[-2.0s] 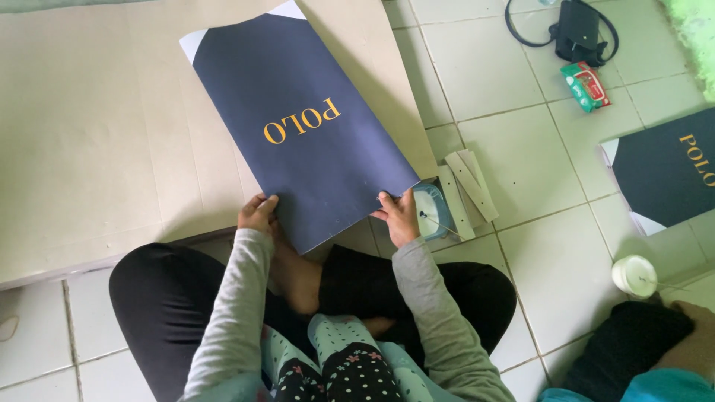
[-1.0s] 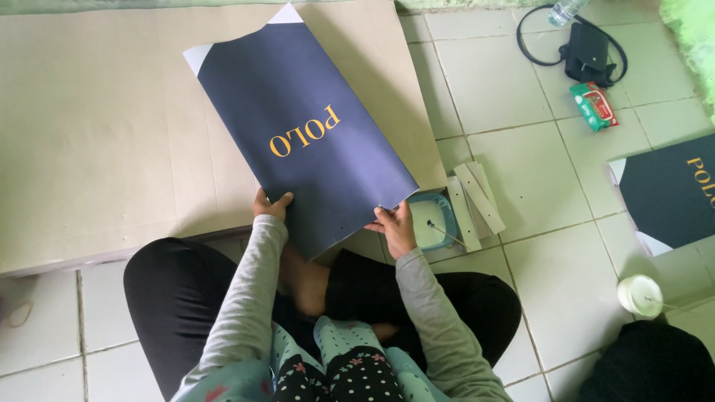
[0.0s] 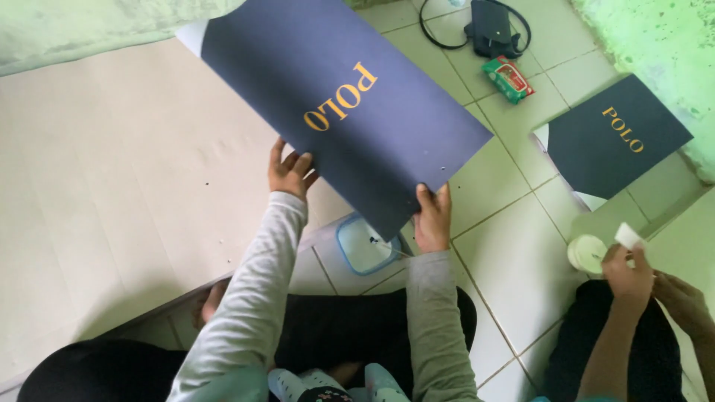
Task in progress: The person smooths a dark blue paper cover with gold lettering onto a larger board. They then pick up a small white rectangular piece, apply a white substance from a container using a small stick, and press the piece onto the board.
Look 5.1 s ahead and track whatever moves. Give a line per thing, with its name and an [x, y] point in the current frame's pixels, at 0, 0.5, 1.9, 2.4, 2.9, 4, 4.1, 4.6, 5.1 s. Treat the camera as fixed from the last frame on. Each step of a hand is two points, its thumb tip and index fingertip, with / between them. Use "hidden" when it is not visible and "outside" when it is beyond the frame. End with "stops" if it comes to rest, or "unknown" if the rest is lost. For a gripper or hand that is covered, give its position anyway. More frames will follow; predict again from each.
dark blue POLO paper bag: [338, 100] [423, 85] [429, 94] stops
left hand: [308, 156]/[283, 137] [407, 152]/[392, 137] unknown
right hand: [419, 178]/[435, 160] [478, 146]/[488, 157] [270, 288]/[262, 284] [272, 297]/[265, 292] [269, 301]/[263, 294] [210, 291]/[190, 275] [212, 291]/[192, 275] [236, 275]/[228, 257] [235, 285]/[216, 268]

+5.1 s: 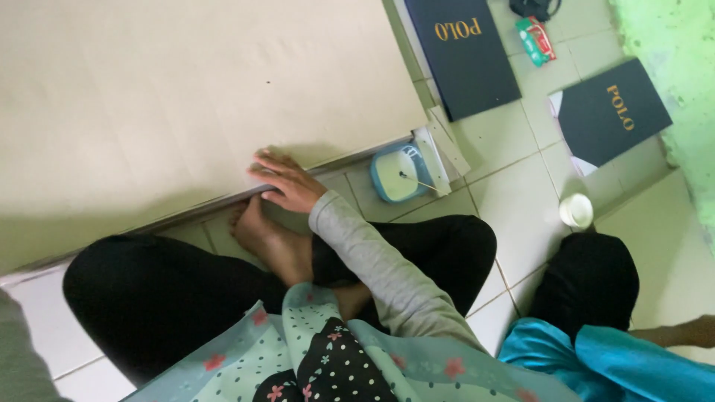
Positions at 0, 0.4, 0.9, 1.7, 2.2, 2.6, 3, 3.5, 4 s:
white card strip with two holes: [448, 148] [448, 148] [445, 137] [459, 138] [456, 107] [431, 99] [367, 164] [318, 200] [323, 198]
left hand: [54, 190]/[18, 171] [191, 143]/[186, 121] [424, 148]/[434, 137] [447, 146]/[456, 134] [451, 116]/[450, 119] [424, 96]/[418, 98] [357, 162]/[355, 166] [322, 204]/[311, 182] [328, 205]/[316, 184]
right hand: [263, 195]/[246, 173] [423, 141]/[423, 132] [450, 165]/[462, 148] [471, 142]/[482, 131] [454, 148]/[451, 142] [466, 140]/[466, 132] [402, 178]/[402, 168] [410, 186]/[417, 163] [413, 176]/[411, 169]

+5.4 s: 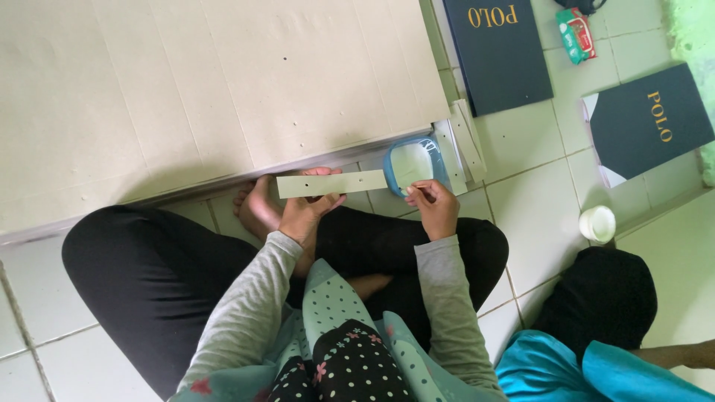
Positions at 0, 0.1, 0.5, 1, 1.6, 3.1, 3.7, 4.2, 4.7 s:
small wooden glue stick: [422, 189] [421, 189] [427, 187] [449, 182] [381, 192] [392, 187] [396, 184] [384, 187] [373, 195]
left hand: [341, 196]/[327, 170] [341, 196]/[327, 170] [341, 195]/[326, 170] [343, 194]/[331, 167] [347, 195]/[339, 165] stops
right hand: [410, 187]/[411, 186] [410, 188]/[410, 186] [415, 184]/[417, 187] [454, 186]/[457, 186] [383, 195]/[387, 194] [391, 189]/[394, 188] [394, 185]/[397, 184] [382, 190]/[385, 187] [372, 197]/[375, 195]

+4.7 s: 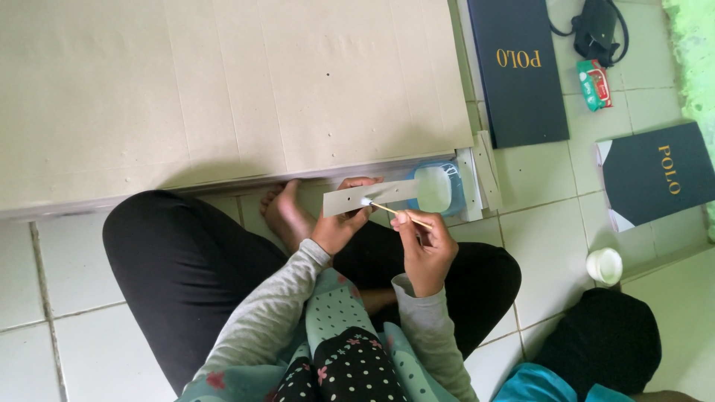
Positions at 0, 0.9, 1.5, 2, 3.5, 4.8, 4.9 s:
white card strip with two holes: [370, 195] [370, 195] [361, 190] [362, 187] [420, 201] [368, 171] [396, 133]
small wooden glue stick: [397, 212] [416, 207] [466, 195] [449, 202] hidden hidden [435, 195]
left hand: [373, 206]/[371, 180] [373, 206]/[373, 181] [367, 202]/[359, 174] [364, 203]/[355, 171] [367, 203]/[369, 196] [338, 188]/[335, 174] [339, 186]/[334, 175]
right hand: [403, 213]/[406, 211] [419, 208]/[422, 206] [471, 195]/[476, 194] [457, 200]/[468, 194] [416, 216]/[424, 183] [408, 190]/[401, 165] [406, 170]/[405, 140]

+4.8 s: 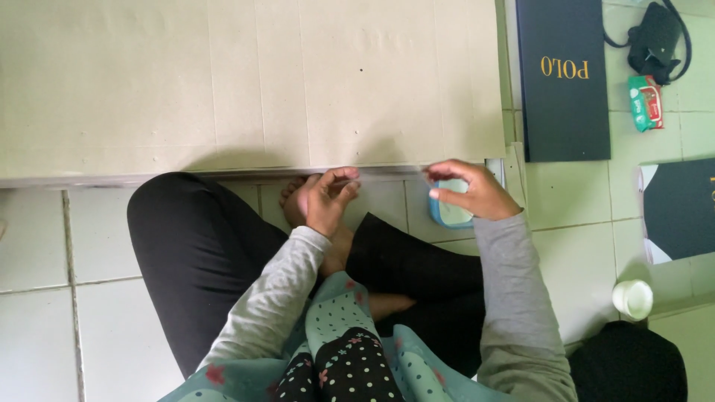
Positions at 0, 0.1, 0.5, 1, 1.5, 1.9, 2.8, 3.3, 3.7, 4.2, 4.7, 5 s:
white card strip with two holes: [391, 173] [424, 137] [366, 149] [377, 144] [400, 135] [395, 146] [385, 150] stops
left hand: [358, 188]/[357, 172] [360, 185]/[356, 173] [358, 175]/[355, 164] [352, 173]/[353, 161] [355, 162]/[356, 155] [354, 161]/[358, 161] [358, 181]/[353, 155] [363, 193]/[363, 159] stops
right hand: [431, 197]/[426, 170] [431, 176]/[434, 145] [378, 176]/[378, 153] [386, 168]/[386, 143] [415, 150]/[407, 126] [410, 157]/[400, 136] [398, 160]/[389, 140] [396, 160]/[389, 142] [396, 162]/[389, 144] [410, 162]/[401, 141] [417, 162]/[410, 150] [417, 162]/[409, 149]

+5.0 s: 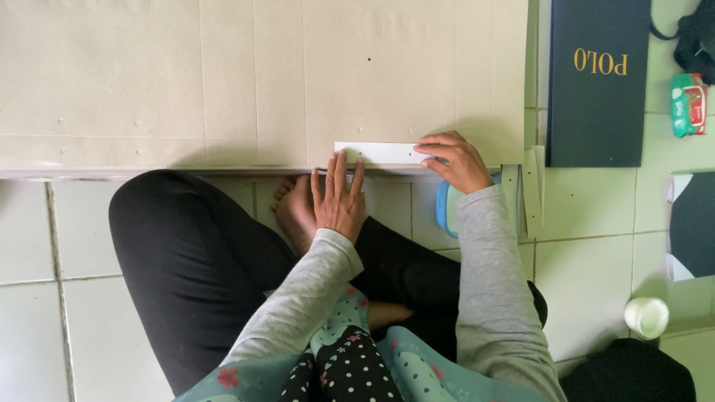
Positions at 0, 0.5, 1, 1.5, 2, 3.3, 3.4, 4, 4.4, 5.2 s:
left hand: [361, 197]/[362, 162] [358, 195]/[362, 163] [351, 193]/[361, 164] [350, 195]/[361, 164] [350, 194]/[361, 165] [346, 201]/[363, 165] [346, 200]/[363, 165] [350, 198]/[362, 166] [353, 192]/[362, 165] [350, 188]/[361, 163]
right hand: [424, 162]/[417, 148] [423, 164]/[415, 150] [422, 163]/[415, 153] [421, 163]/[414, 152] [421, 163]/[414, 153] [422, 163]/[416, 154] [422, 162]/[416, 154] [421, 162]/[415, 154] [430, 166]/[420, 155] [406, 170]/[415, 149]

